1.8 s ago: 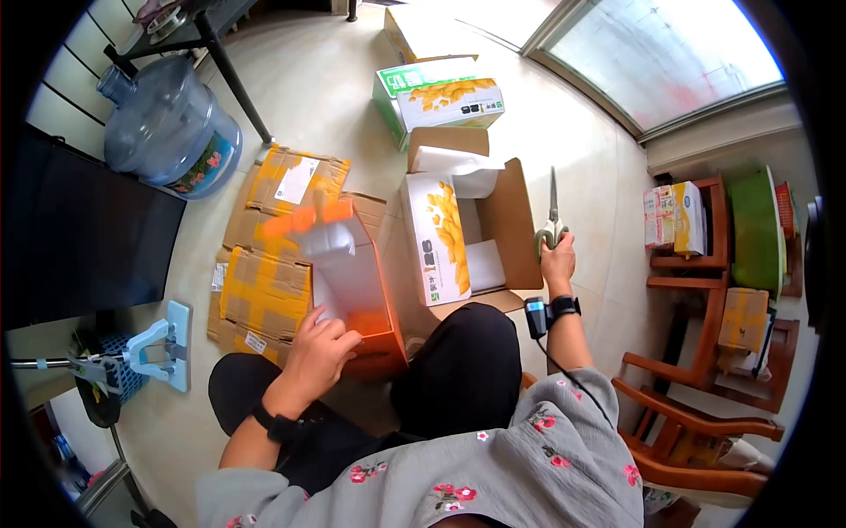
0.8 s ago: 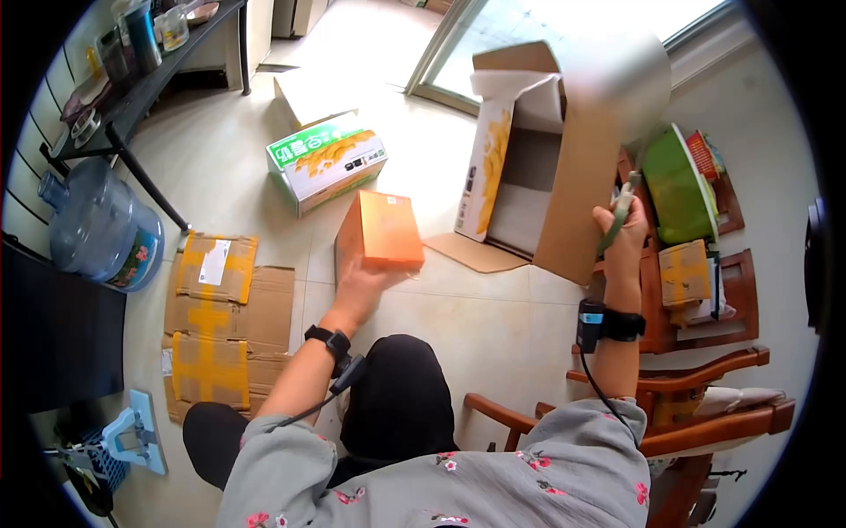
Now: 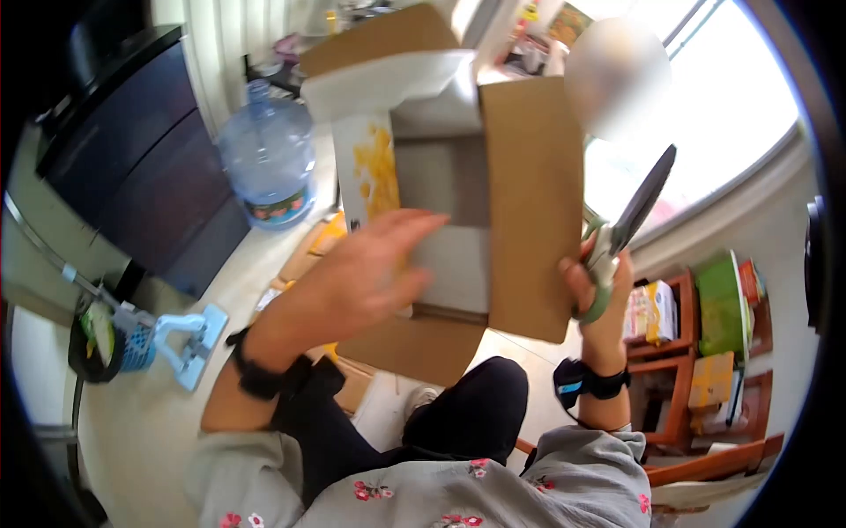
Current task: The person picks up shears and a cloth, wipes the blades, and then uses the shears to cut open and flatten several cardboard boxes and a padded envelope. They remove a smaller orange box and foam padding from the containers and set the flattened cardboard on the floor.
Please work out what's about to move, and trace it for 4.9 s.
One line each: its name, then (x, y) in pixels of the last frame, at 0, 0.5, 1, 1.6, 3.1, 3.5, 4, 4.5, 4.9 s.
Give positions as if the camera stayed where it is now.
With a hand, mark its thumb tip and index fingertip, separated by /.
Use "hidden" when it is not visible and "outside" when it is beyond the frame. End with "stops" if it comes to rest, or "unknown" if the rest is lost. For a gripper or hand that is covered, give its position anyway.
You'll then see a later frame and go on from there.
green-handled shears: (613, 240) (490, 284) (494, 329) (439, 313) (593, 334) (592, 329) (582, 316) (543, 316) (549, 336)
open green and white milk carton box: (449, 211) (352, 289) (367, 315) (331, 313) (481, 288) (470, 289) (462, 289) (442, 315) (445, 316)
white foam sheet: (436, 191) (343, 296) (255, 293) (222, 302) (329, 261) (316, 309) (296, 339) (340, 307) (332, 255)
left hand: (421, 277)/(435, 218) (289, 405)/(304, 403) (147, 317)/(159, 316) (192, 362)/(149, 333) (298, 288)/(299, 284) (259, 347)/(250, 338) (204, 400)/(203, 402) (280, 302)/(271, 314) (321, 294)/(297, 272)
right hand: (570, 259)/(588, 251) (451, 310)/(464, 302) (455, 352)/(468, 344) (401, 347)/(413, 327) (547, 335)/(561, 330) (546, 335)/(556, 325) (535, 325)/(546, 315) (508, 334)/(520, 329) (514, 347)/(527, 341)

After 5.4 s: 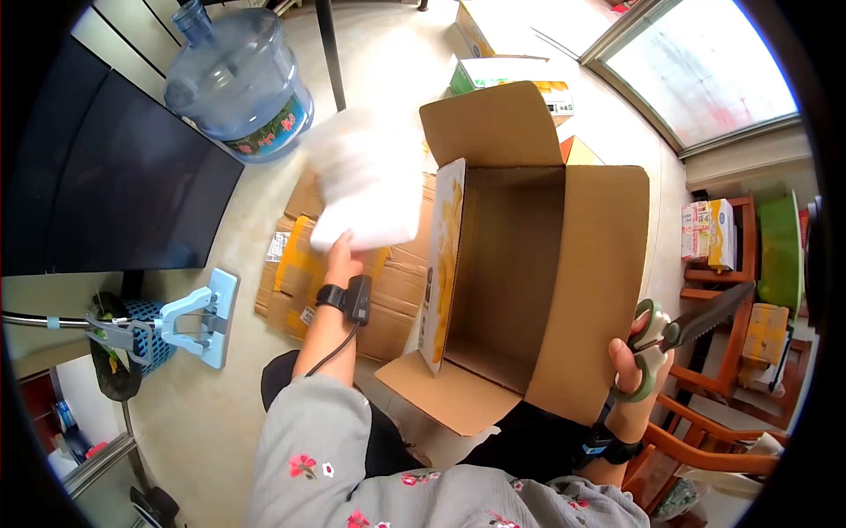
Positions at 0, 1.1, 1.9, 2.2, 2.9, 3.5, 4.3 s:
green-handled shears: (670, 335) (638, 316) (497, 479) (415, 506) (423, 493) (449, 477) (460, 475)
open green and white milk carton box: (516, 271) (481, 279) (265, 302) (230, 331) (205, 397) (221, 386) (210, 383)
white foam sheet: (368, 185) (342, 235) stops
left hand: (350, 224)/(346, 222) (395, 374)/(402, 279) (195, 418)/(192, 386) (173, 431)/(180, 402) (168, 479)/(180, 455) (178, 474)/(192, 449) (181, 484)/(191, 457)
right hand: (618, 344)/(636, 330) (577, 343)/(601, 326) outside/(449, 479) outside/(432, 506) (447, 517)/(481, 492) (459, 512)/(505, 474) (476, 509)/(525, 471)

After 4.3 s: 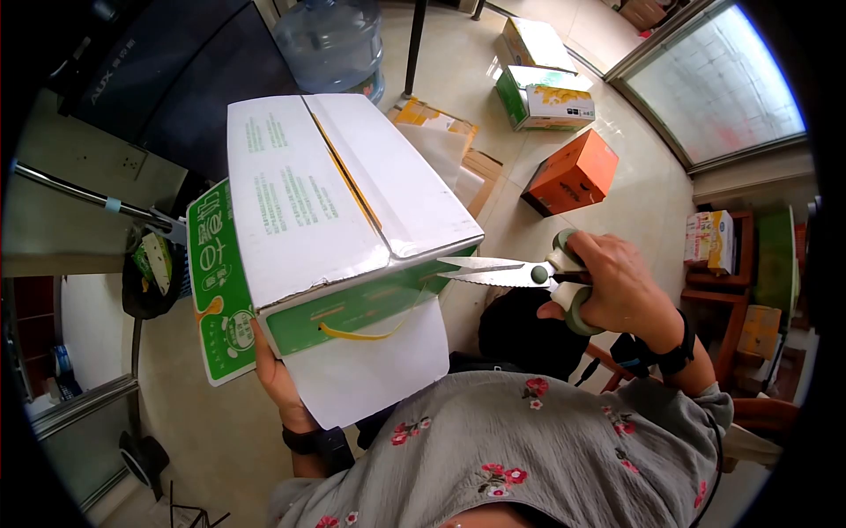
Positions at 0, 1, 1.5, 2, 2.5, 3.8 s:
green-handled shears: (538, 275) (498, 313) (515, 292) (489, 340) (456, 334) (396, 253)
open green and white milk carton box: (337, 218) (374, 245) (342, 232) (296, 226) (288, 231) (334, 282)
left hand: (252, 331)/(278, 299) (281, 338)/(296, 317) (266, 330)/(287, 303) (241, 342)/(259, 306) (253, 353)/(261, 317) (287, 376)/(288, 372)
right hand: (548, 316)/(581, 262) (515, 322)/(540, 283) (509, 342)/(528, 319) (499, 369)/(531, 391) (455, 366)/(487, 388) (388, 320)/(414, 257)

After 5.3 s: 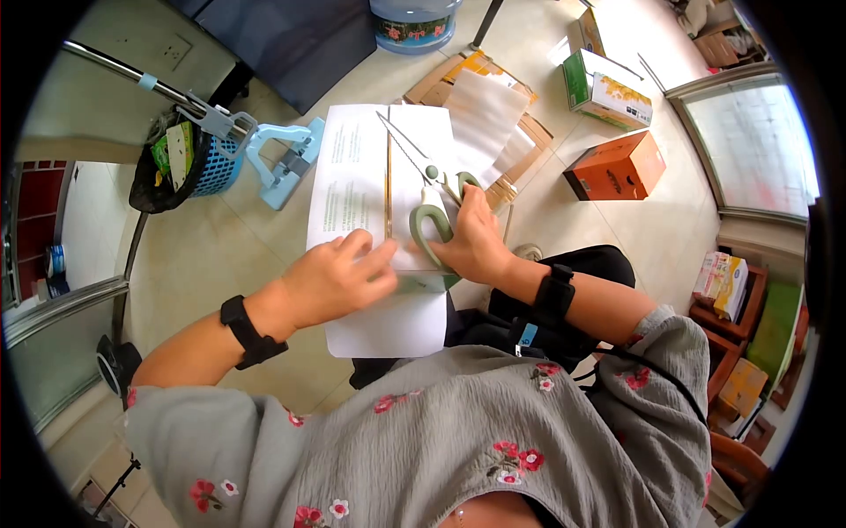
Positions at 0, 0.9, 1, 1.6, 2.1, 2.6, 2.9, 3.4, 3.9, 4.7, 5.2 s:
green-handled shears: (432, 176) (452, 83) (448, 54) (444, 137) (464, 146) (520, 162) (510, 182) (564, 101) (663, 8) outside (170, 104)
open green and white milk carton box: (383, 211) (362, 171) (352, 149) (319, 190) (340, 180) (330, 194) (321, 194) (284, 186) (278, 155) (375, 128) (396, 95)
left hand: (365, 273)/(376, 273) (241, 275)/(233, 252) (258, 290)/(266, 277) (204, 338)/(204, 324) (208, 319)/(209, 303) (160, 270)/(160, 252) (289, 222)/(249, 146) (204, 40)/(179, 18) unknown
right hand: (420, 245)/(463, 187) (412, 127)/(472, 114) (403, 92)/(466, 82) (414, 182)/(444, 167) (440, 181)/(451, 173) (471, 199)/(466, 196) (458, 258)/(452, 252) (505, 184)/(498, 177) (615, 84)/(577, 33) (600, 50)/(567, 15) (178, 270)/(243, 137)

